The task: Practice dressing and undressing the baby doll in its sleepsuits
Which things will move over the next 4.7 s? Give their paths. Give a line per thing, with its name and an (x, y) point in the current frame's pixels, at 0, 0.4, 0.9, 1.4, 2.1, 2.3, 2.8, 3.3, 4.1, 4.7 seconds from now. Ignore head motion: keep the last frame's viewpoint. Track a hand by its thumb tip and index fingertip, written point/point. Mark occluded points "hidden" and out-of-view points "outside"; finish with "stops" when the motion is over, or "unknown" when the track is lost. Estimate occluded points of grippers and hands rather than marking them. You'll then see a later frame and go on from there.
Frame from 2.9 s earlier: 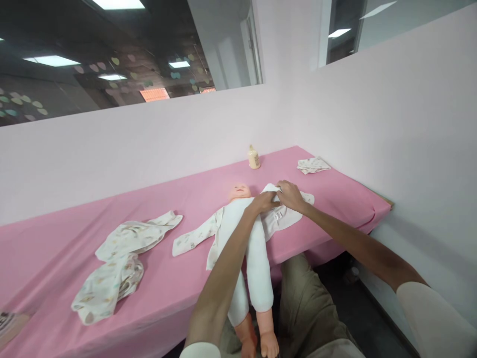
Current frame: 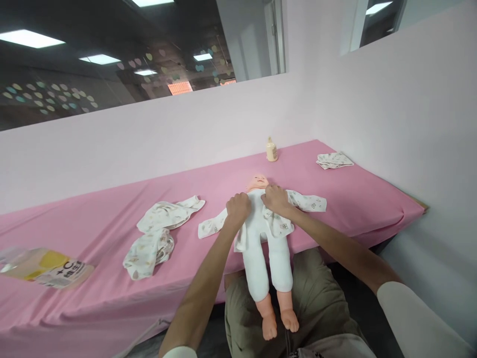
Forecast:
white patterned baby jacket: (273, 218) (269, 211) (270, 213) (269, 211) (266, 212) (266, 212) (267, 212) (267, 212) (261, 202) (261, 203)
left hand: (244, 201)/(245, 202) (250, 182)/(252, 189) (253, 190)/(255, 189) (256, 190)/(258, 191) (256, 193)/(260, 192) (256, 194)/(262, 191) (255, 189)/(258, 195) (255, 193)/(260, 192) (253, 201)/(254, 200) (254, 206)/(256, 204)
right hand: (265, 195)/(265, 195) (259, 183)/(258, 187) (258, 190)/(258, 189) (266, 186)/(264, 193) (261, 192)/(256, 189) (262, 192)/(255, 191) (264, 196)/(256, 190) (264, 198)/(257, 192) (266, 198)/(262, 203) (264, 199)/(259, 203)

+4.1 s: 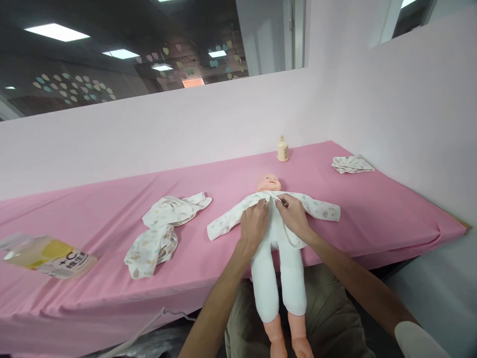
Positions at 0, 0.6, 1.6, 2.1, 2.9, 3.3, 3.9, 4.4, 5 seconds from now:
left hand: (265, 204)/(265, 202) (265, 210)/(267, 207) (268, 211)/(272, 217) (270, 206)/(268, 215) (262, 229)/(265, 232) (267, 225)/(270, 224) (273, 229)/(277, 222) (273, 222)/(277, 231) (273, 222)/(276, 231)
right hand: (279, 201)/(275, 207) (277, 203)/(272, 207) (276, 215)/(264, 208) (277, 225)/(267, 210) (283, 235)/(278, 227) (289, 226)/(282, 225) (284, 228)/(276, 223) (283, 242)/(269, 221) (284, 244)/(276, 215)

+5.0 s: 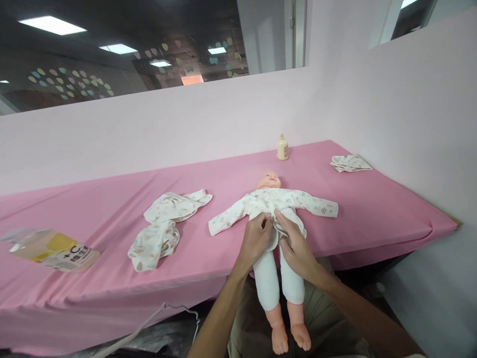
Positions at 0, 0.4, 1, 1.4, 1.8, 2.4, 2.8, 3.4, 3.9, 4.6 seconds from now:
baby doll: (275, 237) (275, 237) (275, 237) (275, 237) (275, 234) (270, 220) (267, 223) stops
white patterned baby jacket: (272, 206) (271, 207) (272, 206) (273, 211) (274, 210) (275, 196) stops
white patterned baby pants: (350, 162) (350, 162) (350, 162) (350, 162) (350, 162) (350, 162) (352, 159) (332, 148) (317, 217) (416, 248)
left hand: (273, 217)/(276, 226) (273, 215)/(272, 226) (268, 217)/(269, 227) (255, 224)/(252, 222) (257, 204)/(261, 206) (257, 193)/(258, 197) (253, 202)/(253, 200) (260, 184)/(255, 180) (277, 186)/(275, 180) (263, 203)/(256, 209)
right hand: (283, 239)/(276, 211) (282, 238)/(273, 214) (281, 236)/(270, 225) (294, 229)/(293, 219) (292, 205)/(288, 210) (289, 193)/(288, 198) (338, 170)/(335, 168) (339, 134)/(344, 141) (327, 181)/(332, 190) (431, 142)/(422, 162)

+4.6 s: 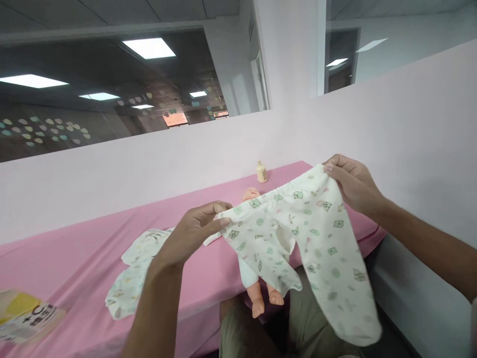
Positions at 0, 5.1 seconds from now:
baby doll: (251, 272) (256, 237)
white patterned baby pants: (298, 224) outside
left hand: (232, 218)/(229, 224) outside
right hand: (322, 167)/(326, 178) (262, 276)/(247, 287)

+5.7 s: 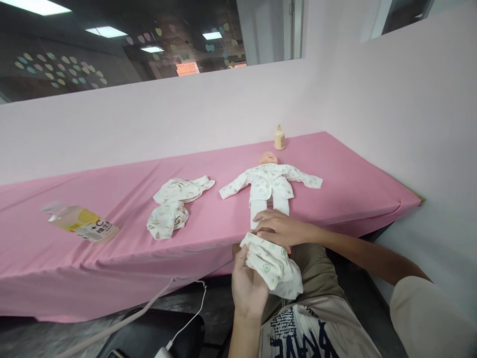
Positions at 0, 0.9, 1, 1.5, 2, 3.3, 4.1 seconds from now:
white patterned baby pants: (272, 265) (267, 248) (268, 245) (264, 230) (264, 228) (267, 237) (280, 237)
left hand: (250, 244)/(257, 234) (258, 245)/(261, 241) (260, 246)/(262, 242) (260, 238)/(252, 231) (251, 242)/(248, 231) (263, 209)/(258, 215) (254, 193)/(246, 195)
right hand: (259, 235)/(257, 238) (266, 232)/(269, 228) (266, 226)/(268, 222) (264, 214)/(266, 211) (262, 200)/(260, 197) (282, 253)/(279, 256) (291, 219)/(288, 226)

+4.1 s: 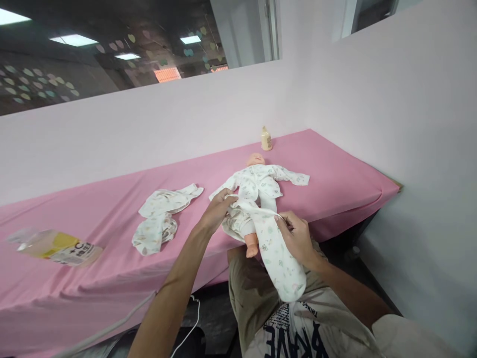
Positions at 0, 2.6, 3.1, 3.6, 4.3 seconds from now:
white patterned baby pants: (268, 239) (274, 223) (272, 224) (277, 221) (276, 252)
right hand: (278, 220)/(276, 227) (316, 221)/(308, 219) (273, 229)/(276, 239) (289, 207)/(288, 206) (262, 245)/(258, 240)

